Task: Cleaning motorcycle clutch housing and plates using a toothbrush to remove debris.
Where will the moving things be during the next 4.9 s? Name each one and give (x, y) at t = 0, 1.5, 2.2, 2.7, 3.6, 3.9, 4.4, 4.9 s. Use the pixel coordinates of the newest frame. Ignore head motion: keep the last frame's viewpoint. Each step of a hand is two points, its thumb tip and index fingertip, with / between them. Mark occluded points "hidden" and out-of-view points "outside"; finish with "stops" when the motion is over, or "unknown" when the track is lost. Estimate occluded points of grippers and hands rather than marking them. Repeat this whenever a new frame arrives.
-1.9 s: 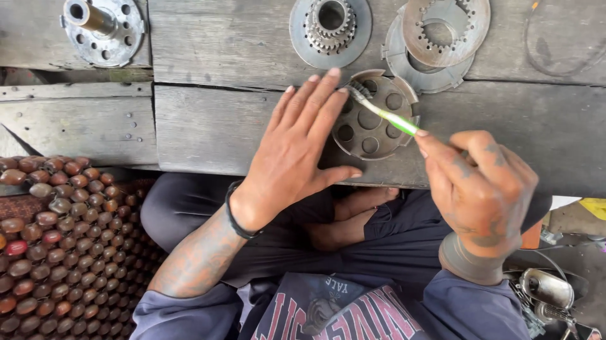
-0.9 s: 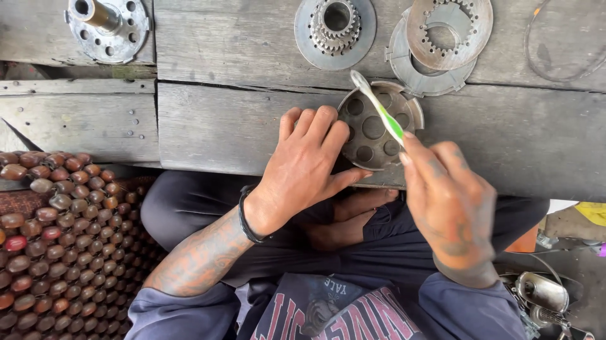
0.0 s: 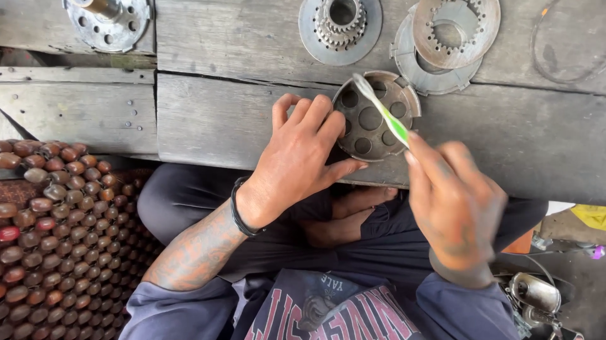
green and white toothbrush: (394, 125) (409, 126) (437, 118) (421, 141) (412, 141) (409, 131) (392, 118) (402, 130)
left hand: (361, 164)/(337, 133) (357, 155)/(340, 135) (362, 156)/(351, 149) (369, 172)/(356, 97) (373, 163)/(345, 116) (371, 163)/(345, 120) stops
right hand: (418, 158)/(415, 139) (434, 148)/(430, 128) (454, 137)/(456, 120) (443, 166)/(441, 150) (433, 161)/(427, 139) (431, 154)/(425, 131) (417, 154)/(415, 125) (424, 151)/(416, 129)

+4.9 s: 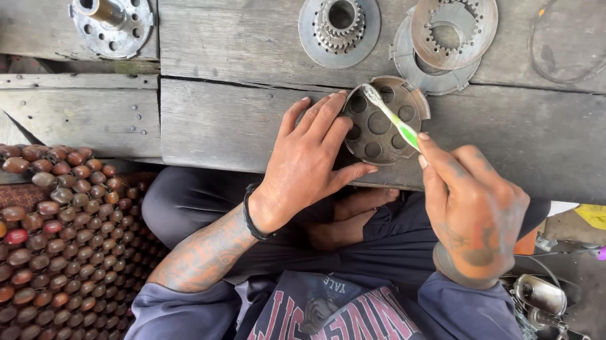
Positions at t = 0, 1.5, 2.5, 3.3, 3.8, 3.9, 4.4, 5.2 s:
green and white toothbrush: (407, 133) (432, 153) (403, 120) (409, 131) (404, 122) (423, 141) (398, 115) (425, 132)
left hand: (376, 168)/(347, 124) (379, 180)/(365, 108) (375, 173)/(361, 106) (380, 176)/(371, 95) (381, 173)/(374, 95) (381, 173)/(374, 97) (382, 175)/(373, 96) (375, 180)/(374, 100)
right hand: (430, 155)/(421, 133) (454, 189)/(448, 159) (427, 151)/(420, 127) (432, 155)/(425, 134) (430, 153)/(424, 129) (441, 165)/(436, 141) (426, 147)/(419, 123) (451, 158)/(448, 138)

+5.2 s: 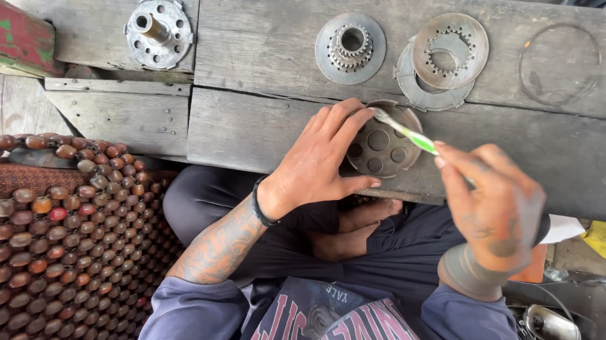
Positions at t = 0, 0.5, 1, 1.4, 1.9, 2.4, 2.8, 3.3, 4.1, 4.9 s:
green and white toothbrush: (421, 142) (438, 152) (420, 142) (422, 146) (412, 145) (417, 148) (411, 142) (422, 148) (417, 151) (414, 152)
left hand: (376, 185)/(373, 111) (379, 187)/(371, 111) (362, 185)/(370, 104) (364, 181)/(367, 104) (374, 187)/(369, 106) (378, 187)/(380, 111) (374, 188)/(383, 106) (379, 190)/(383, 104) (379, 189)/(380, 102) (380, 180)/(374, 96)
right hand: (446, 165)/(442, 147) (457, 172)/(456, 153) (448, 163)/(447, 146) (445, 166)/(445, 149) (432, 167)/(430, 153) (436, 169)/(437, 155) (430, 167)/(431, 159) (439, 166)/(440, 157) (437, 172)/(439, 160) (441, 164)/(442, 151)

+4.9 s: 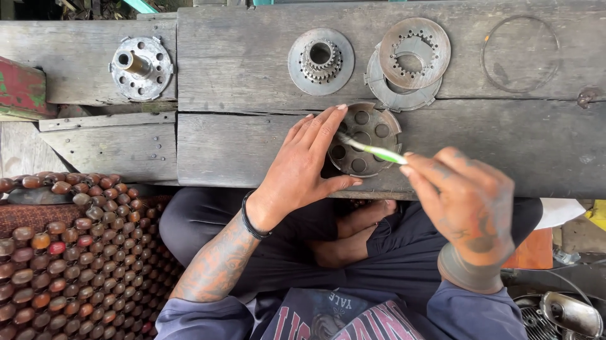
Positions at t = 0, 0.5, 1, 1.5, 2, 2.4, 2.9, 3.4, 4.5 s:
green and white toothbrush: (388, 156) (408, 144) (395, 150) (397, 145) (416, 139) (419, 142) (389, 146) (422, 145) (395, 157)
left hand: (361, 186)/(344, 108) (361, 186)/(345, 109) (360, 184)/(342, 108) (358, 187)/(338, 107) (357, 186)/(335, 105) (359, 187)/(336, 106) (365, 191)/(333, 106) (349, 187)/(333, 109) (362, 184)/(332, 115)
right hand: (415, 164)/(414, 152) (428, 155)/(429, 144) (418, 157)/(419, 146) (415, 158)/(418, 144) (434, 152)/(435, 139) (437, 153)/(441, 140) (414, 157)/(415, 145) (439, 160)/(441, 146) (416, 172)/(413, 163)

